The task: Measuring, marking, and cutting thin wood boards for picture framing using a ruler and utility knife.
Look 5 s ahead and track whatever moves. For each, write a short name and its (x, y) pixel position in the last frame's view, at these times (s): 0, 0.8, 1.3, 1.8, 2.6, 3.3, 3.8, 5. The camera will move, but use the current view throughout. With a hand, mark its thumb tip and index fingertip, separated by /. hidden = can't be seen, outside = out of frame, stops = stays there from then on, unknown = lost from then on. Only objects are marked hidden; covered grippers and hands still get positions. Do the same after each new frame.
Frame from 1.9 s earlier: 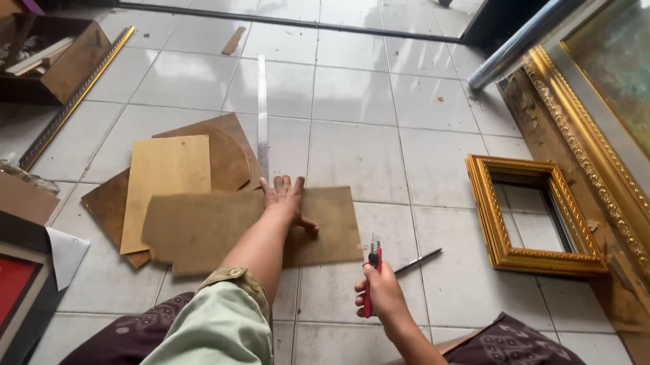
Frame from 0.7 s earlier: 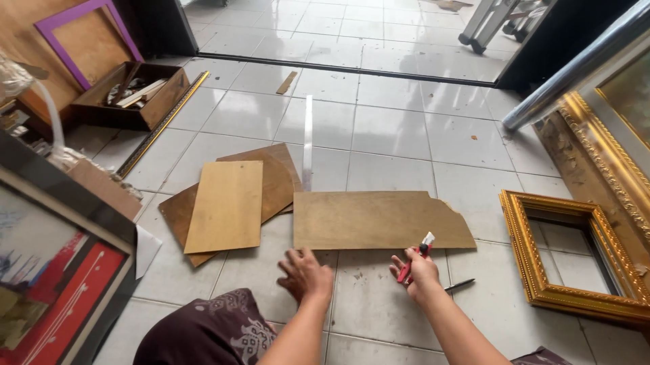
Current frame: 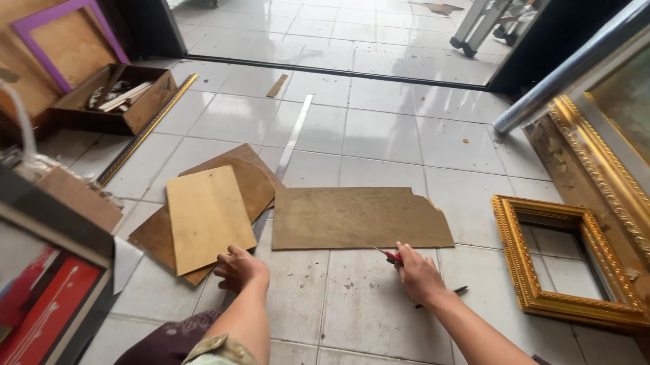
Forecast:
long wood board with a broken corner: (360, 218) (360, 218) (360, 218) (360, 218) (360, 218) (387, 226) (388, 213) (388, 213)
red utility knife: (396, 261) (597, 338) (579, 334) outside outside (427, 253) (435, 268) (356, 195)
long steel ruler: (274, 188) (282, 173) (282, 173) (282, 173) (282, 173) (282, 173) (274, 207) (330, 183)
small ornate gold picture frame: (569, 260) (569, 260) (578, 254) outside outside (593, 262) stops
left hand: (242, 261)/(240, 258) (497, 283)/(475, 263) (536, 271)/(514, 243) (560, 317)/(547, 288) (602, 339)/(576, 302) (343, 245)/(332, 225) (263, 260)/(254, 245) (341, 194)/(337, 183)
right hand: (397, 265)/(399, 246) (623, 318)/(615, 332) (594, 295)/(579, 319) outside outside (423, 259)/(423, 239) (427, 271)/(434, 253) (339, 210)/(343, 206)

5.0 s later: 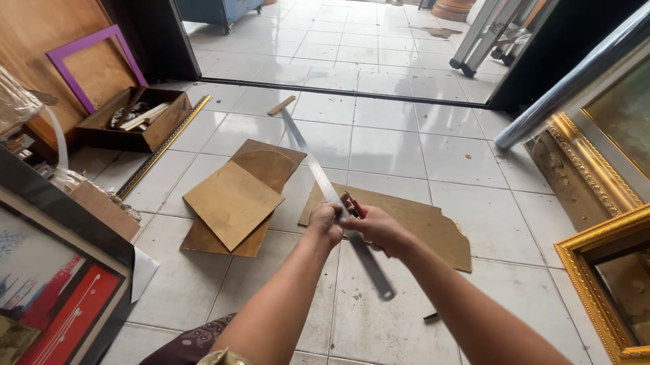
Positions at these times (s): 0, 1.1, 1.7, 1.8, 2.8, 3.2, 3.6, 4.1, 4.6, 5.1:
long wood board with a broken corner: (391, 223) (391, 223) (359, 225) (351, 237) (322, 254) stops
red utility knife: (356, 209) (457, 214) (458, 231) (456, 236) (458, 268) (460, 270) (478, 275) (377, 298) (385, 331) (385, 331)
long steel ruler: (332, 198) (423, 199) (425, 223) (421, 232) (400, 271) (393, 276) (404, 281) (426, 278) (438, 280) (407, 276)
black pen: (434, 317) (434, 317) (434, 317) (434, 317) (434, 317) (434, 317) (434, 317) (434, 317) (443, 315) (430, 274)
light tan rectangular board: (233, 203) (209, 229) (188, 199) stops
dark brown stained board: (259, 172) (252, 205) (226, 175) stops
left hand: (342, 209)/(338, 197) (261, 251)/(281, 236) (311, 259)/(302, 243) (304, 265)/(294, 250) (251, 294)/(259, 273) (264, 312)/(260, 275) (259, 320)/(263, 282) (253, 308)/(243, 290) (243, 254)/(230, 252) (251, 263)/(222, 272)
right hand: (340, 224)/(344, 220) (444, 224)/(454, 226) (439, 231)/(459, 247) (439, 233)/(462, 253) (440, 269)/(460, 287) (441, 269)/(464, 287) (464, 269)/(480, 271) (382, 308)/(373, 288) (447, 313)/(445, 306) (428, 279)/(421, 263)

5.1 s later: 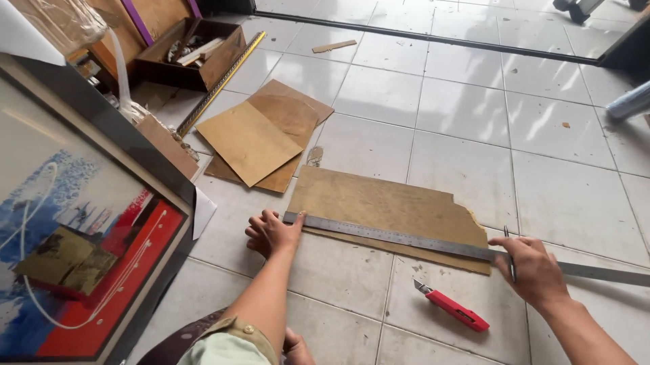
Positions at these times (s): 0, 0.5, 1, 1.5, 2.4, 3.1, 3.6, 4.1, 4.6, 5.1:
long steel ruler: (469, 251) (465, 255) (466, 255) (465, 247) (482, 267) (469, 260) (468, 259) (466, 252) stops
black pen: (510, 255) (514, 259) (510, 255) (523, 249) (514, 266) (497, 257) stops
right hand: (499, 259)/(493, 241) (505, 274)/(501, 257) (505, 271)/(499, 255) (514, 259)/(511, 250) (504, 279)/(501, 265) (480, 270)/(483, 248) (481, 255)/(489, 234) (482, 264)/(482, 237) (482, 261)/(480, 242) (490, 264)/(480, 242)

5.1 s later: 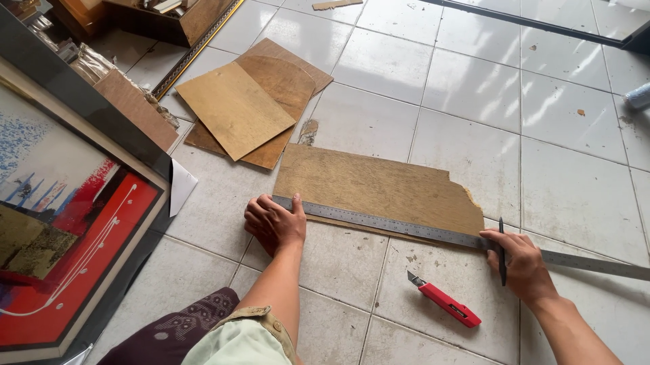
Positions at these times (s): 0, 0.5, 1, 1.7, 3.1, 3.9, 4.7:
long wood board with a broken corner: (378, 195) (378, 195) (378, 195) (378, 195) (378, 195) (381, 203) (362, 239)
long steel ruler: (464, 240) (464, 239) (465, 239) (461, 240) (466, 242) (472, 231) (460, 222)
black pen: (502, 251) (502, 247) (428, 189) (398, 198) (407, 197) (510, 245) (494, 235)
left hand: (297, 195)/(271, 202) (297, 194)/(272, 202) (295, 199)/(271, 200) (293, 201)/(271, 203) (296, 201)/(272, 202) (403, 268)/(400, 238) (335, 238)/(331, 215)
right hand: (492, 256)/(484, 233) (492, 238)/(489, 217) (407, 191)/(399, 187) (370, 197)/(374, 209) (375, 194)/(376, 204) (511, 249)/(497, 230) (494, 236)/(482, 222)

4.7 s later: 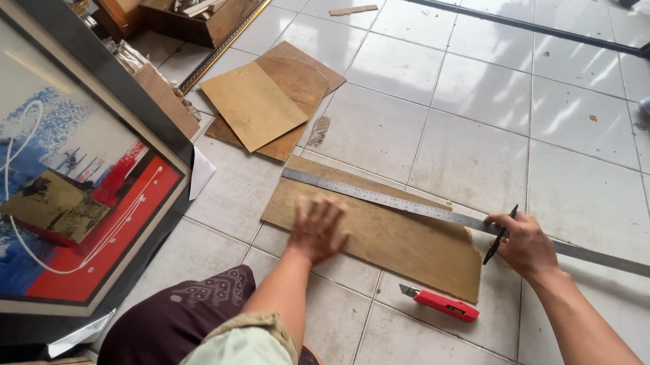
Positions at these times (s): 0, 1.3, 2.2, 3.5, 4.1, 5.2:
long wood board with a broken corner: (370, 228) (347, 223) stops
long steel ruler: (467, 221) (431, 221) (444, 226) (439, 226) (438, 225) (443, 226)
black pen: (500, 235) (483, 241) (479, 213) (387, 177) (381, 177) (406, 176)
left hand: (344, 229)/(341, 207) (287, 178)/(265, 182) stops
right hand: (500, 236)/(489, 222) (477, 248)/(466, 225) (458, 199)/(443, 199) (369, 179)/(368, 184) (366, 182)/(365, 188) (388, 173)/(384, 176)

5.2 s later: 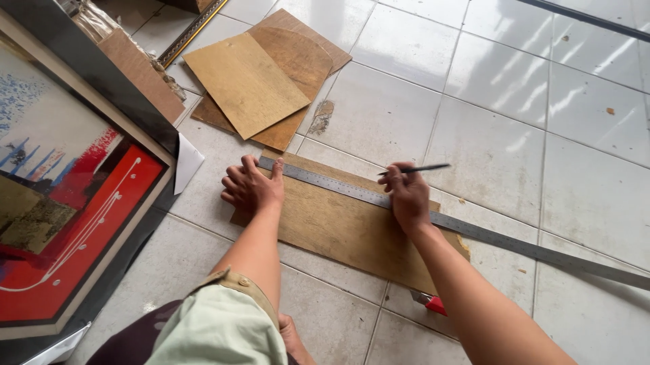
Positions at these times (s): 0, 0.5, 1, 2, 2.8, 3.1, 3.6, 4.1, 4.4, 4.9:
long wood board with a broken corner: (350, 221) (358, 224) (373, 204) (397, 195) stops
red utility knife: (434, 304) (434, 304) (434, 304) hidden (458, 323) (440, 287) (397, 267) stops
long steel ruler: (447, 222) (479, 234) (480, 212) (383, 188) (385, 192) stops
black pen: (413, 169) (530, 252) (549, 232) (386, 168) (483, 288) (480, 305) (476, 332) stops
left hand: (280, 163)/(256, 166) (349, 237)/(346, 201) (367, 221)/(363, 181) (370, 187)/(372, 165) (374, 221)/(376, 192) (374, 213)/(374, 188) (379, 200)/(376, 175) (382, 204)/(380, 172) stops
right hand: (393, 165)/(388, 167) (516, 254)/(518, 237) (515, 227)/(514, 234) (385, 166)/(385, 159) (463, 321)/(460, 291) (422, 291)/(427, 285) (379, 276)/(396, 246) stops

